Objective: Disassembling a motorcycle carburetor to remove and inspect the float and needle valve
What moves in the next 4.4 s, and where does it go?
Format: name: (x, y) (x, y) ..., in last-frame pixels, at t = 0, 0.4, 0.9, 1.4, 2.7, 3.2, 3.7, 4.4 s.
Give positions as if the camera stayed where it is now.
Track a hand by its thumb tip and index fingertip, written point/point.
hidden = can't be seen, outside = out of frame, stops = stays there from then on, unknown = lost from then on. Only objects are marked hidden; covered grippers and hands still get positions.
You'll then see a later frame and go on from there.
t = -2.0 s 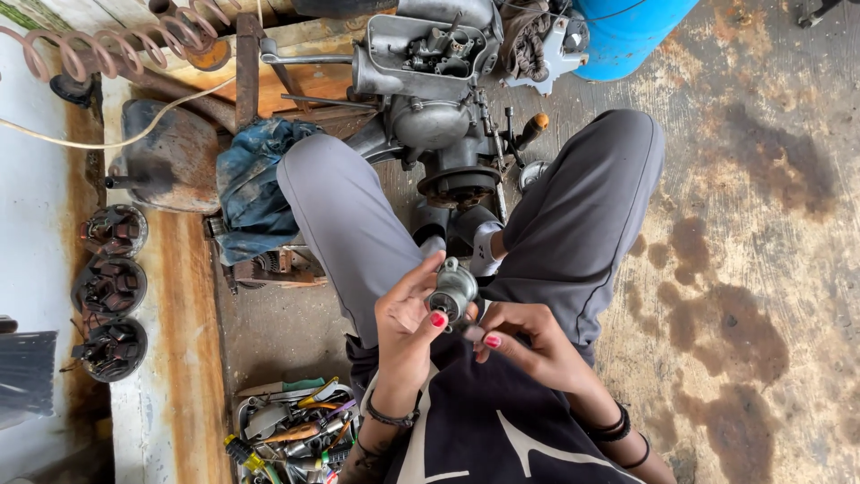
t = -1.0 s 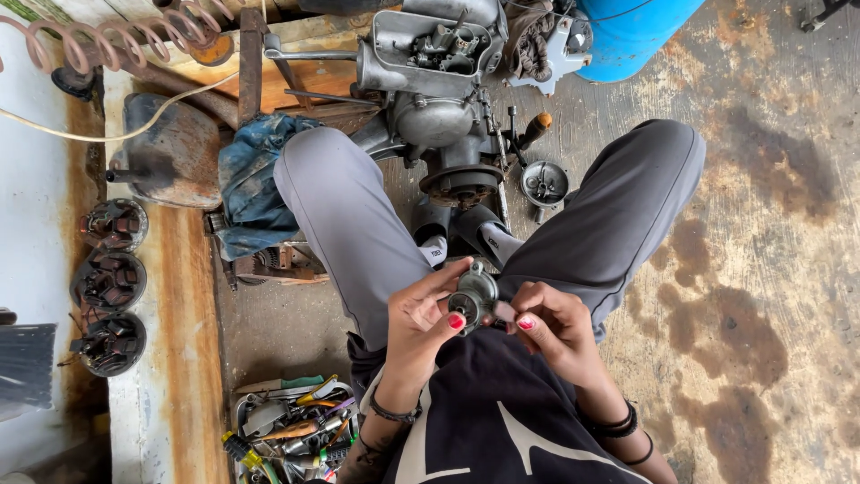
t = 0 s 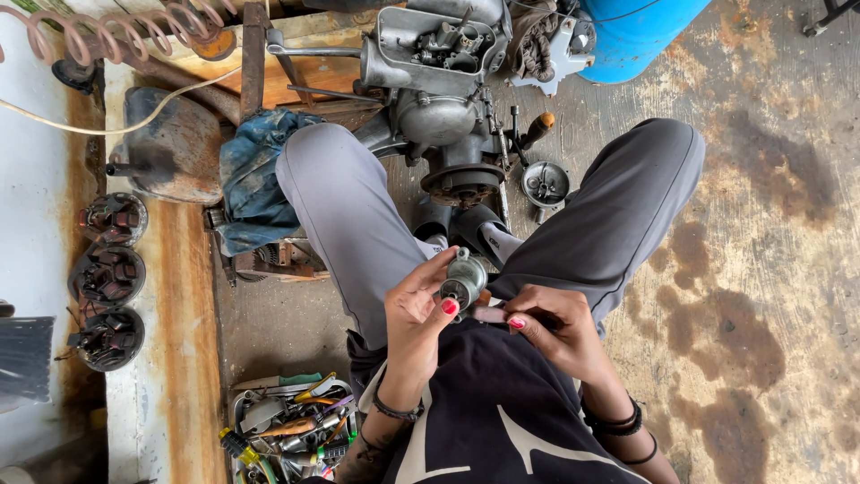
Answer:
carburetor float cover with orange float: (464, 282) (470, 283) (475, 286) (466, 287) (455, 288) (414, 254) (327, 204) (299, 167)
small brown-handled wire brush: (497, 316) (499, 314) (504, 316) (509, 311) (512, 320) (556, 241) (561, 194) (551, 173)
left hand: (459, 300)/(455, 252) (465, 299)/(461, 251) (477, 306)/(467, 255) (466, 305)/(459, 251) (459, 301)/(442, 259) (377, 252)/(400, 222) (281, 199)/(314, 169) (254, 158)/(287, 135)
right hand: (508, 313)/(504, 324) (512, 313)/(511, 317) (516, 313)/(516, 316) (522, 310)/(521, 315) (510, 316)/(508, 321) (567, 227)/(557, 232) (568, 190)/(559, 198) (555, 170)/(553, 183)

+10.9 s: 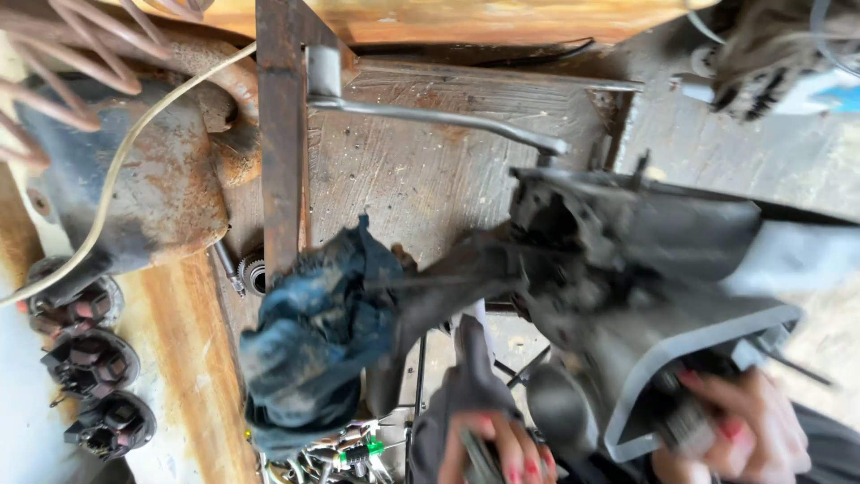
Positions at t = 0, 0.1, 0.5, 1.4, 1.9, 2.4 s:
carburetor float cover with orange float: (481, 464) (491, 458) outside outside outside outside
small brown-handled wire brush: (691, 423) (664, 403) outside outside outside outside
left hand: (458, 432)/(485, 423) (461, 449)/(478, 414) outside/(421, 481) outside outside outside
right hand: (718, 406)/(694, 379) (726, 400)/(678, 365) outside outside outside outside

